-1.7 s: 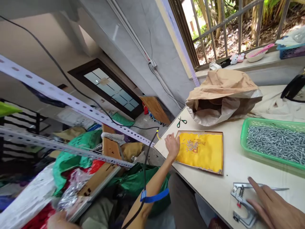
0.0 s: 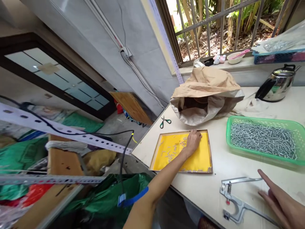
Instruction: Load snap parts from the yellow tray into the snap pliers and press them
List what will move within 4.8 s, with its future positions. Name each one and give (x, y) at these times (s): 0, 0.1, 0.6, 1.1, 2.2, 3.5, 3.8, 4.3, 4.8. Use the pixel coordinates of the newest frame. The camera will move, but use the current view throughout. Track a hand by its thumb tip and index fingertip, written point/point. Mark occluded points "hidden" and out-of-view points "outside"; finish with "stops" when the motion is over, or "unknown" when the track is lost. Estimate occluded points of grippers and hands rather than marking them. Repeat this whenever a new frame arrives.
metal snap pliers: (238, 201) (238, 201) (238, 203) (235, 200) (236, 201) (239, 214) (241, 216) stops
small metal snap part: hidden hidden (221, 188) (228, 204) (227, 209) (232, 221) (234, 223) stops
left hand: (199, 135)/(200, 137) (198, 136)/(200, 138) (219, 189)/(221, 188) (232, 208)/(226, 210) (231, 210)/(225, 213) (235, 228)/(231, 228) stops
right hand: (263, 193)/(260, 171) (267, 197)/(263, 172) (268, 219)/(258, 213) (277, 223)/(262, 220) (277, 222)/(263, 222) (258, 186)/(254, 192) (261, 190)/(257, 194) outside/(252, 192) (262, 227)/(261, 196)

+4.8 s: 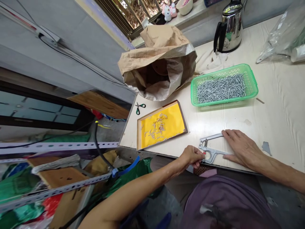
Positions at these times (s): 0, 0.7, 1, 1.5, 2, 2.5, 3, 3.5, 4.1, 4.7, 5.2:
metal snap pliers: (211, 150) (212, 145) (213, 142) (213, 142) (205, 144) stops
small metal snap part: hidden hidden hidden hidden hidden hidden hidden (174, 119) (198, 149) hidden hidden
left hand: (206, 157)/(203, 159) (213, 147)/(209, 136) (214, 146)/(216, 130) (215, 145)/(214, 132) (199, 149)/(196, 151) (176, 102)/(174, 92) (166, 115)/(166, 117) (171, 119)/(174, 120) (198, 150)/(197, 152) (200, 157)/(204, 158) (202, 158)/(205, 159)
right hand: (223, 150)/(220, 132) (219, 144)/(219, 134) (218, 144)/(216, 131) (218, 140)/(215, 131) (217, 144)/(216, 147) (223, 146)/(215, 146) (221, 145)/(213, 143) (219, 143)/(216, 147) (219, 143)/(216, 147) (217, 132)/(212, 133) (212, 123)/(209, 126)

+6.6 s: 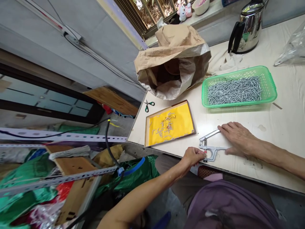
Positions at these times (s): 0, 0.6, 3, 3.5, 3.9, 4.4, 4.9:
small metal snap part: hidden hidden (181, 126) (206, 147) (207, 150) stops
left hand: (206, 154)/(205, 157) (222, 150)/(220, 135) (179, 125)/(181, 126) (205, 147)/(205, 148) (205, 152)/(205, 155) stops
right hand: (224, 149)/(218, 130) (226, 150)/(223, 135) (228, 149)/(224, 152) (232, 149)/(228, 153) (230, 148)/(227, 152) (226, 148)/(220, 128) (227, 147)/(223, 133)

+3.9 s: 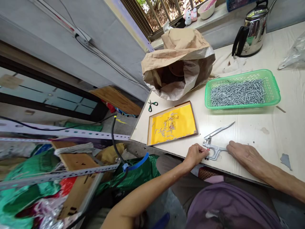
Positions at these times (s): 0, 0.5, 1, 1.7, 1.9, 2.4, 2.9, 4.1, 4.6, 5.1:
metal snap pliers: (215, 147) (214, 148) (214, 148) (223, 146) (224, 146) (212, 146) (210, 145) (213, 148) stops
left hand: (207, 153)/(206, 156) (207, 154)/(208, 156) (206, 154)/(207, 157) (224, 149)/(222, 144) (223, 148)/(222, 144) (246, 173)/(236, 150) (224, 168)/(225, 158) (207, 149)/(205, 152) (206, 154)/(205, 156) (207, 155)/(205, 159)
right hand: (232, 150)/(229, 154) (228, 150)/(222, 129) (229, 149)/(225, 134) (230, 144)/(228, 145) (231, 143)/(230, 148) (226, 126)/(228, 129) (201, 145)/(201, 152) (232, 151)/(227, 153) (234, 151)/(227, 154) (226, 152)/(220, 133)

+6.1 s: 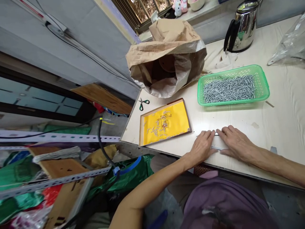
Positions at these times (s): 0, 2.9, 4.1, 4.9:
small metal snap part: hidden (175, 132) (207, 149) hidden
left hand: (217, 149)/(218, 132) (174, 133)/(176, 133) (212, 149)/(203, 153) (212, 148)/(210, 138)

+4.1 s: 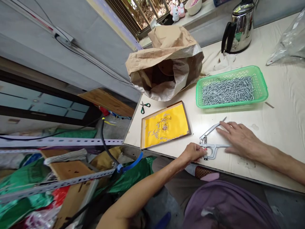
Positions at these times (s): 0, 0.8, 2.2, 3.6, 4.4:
metal snap pliers: (212, 146) (213, 145) (207, 140) (203, 144) (210, 142)
left hand: (211, 152)/(202, 156) (211, 150)/(209, 141) (242, 167)/(234, 146) (161, 129)/(165, 129) (201, 146)/(202, 148)
right hand: (224, 145)/(218, 134) (224, 144)/(220, 137) (206, 140)/(206, 143) (209, 131)/(208, 127) (227, 144)/(222, 148)

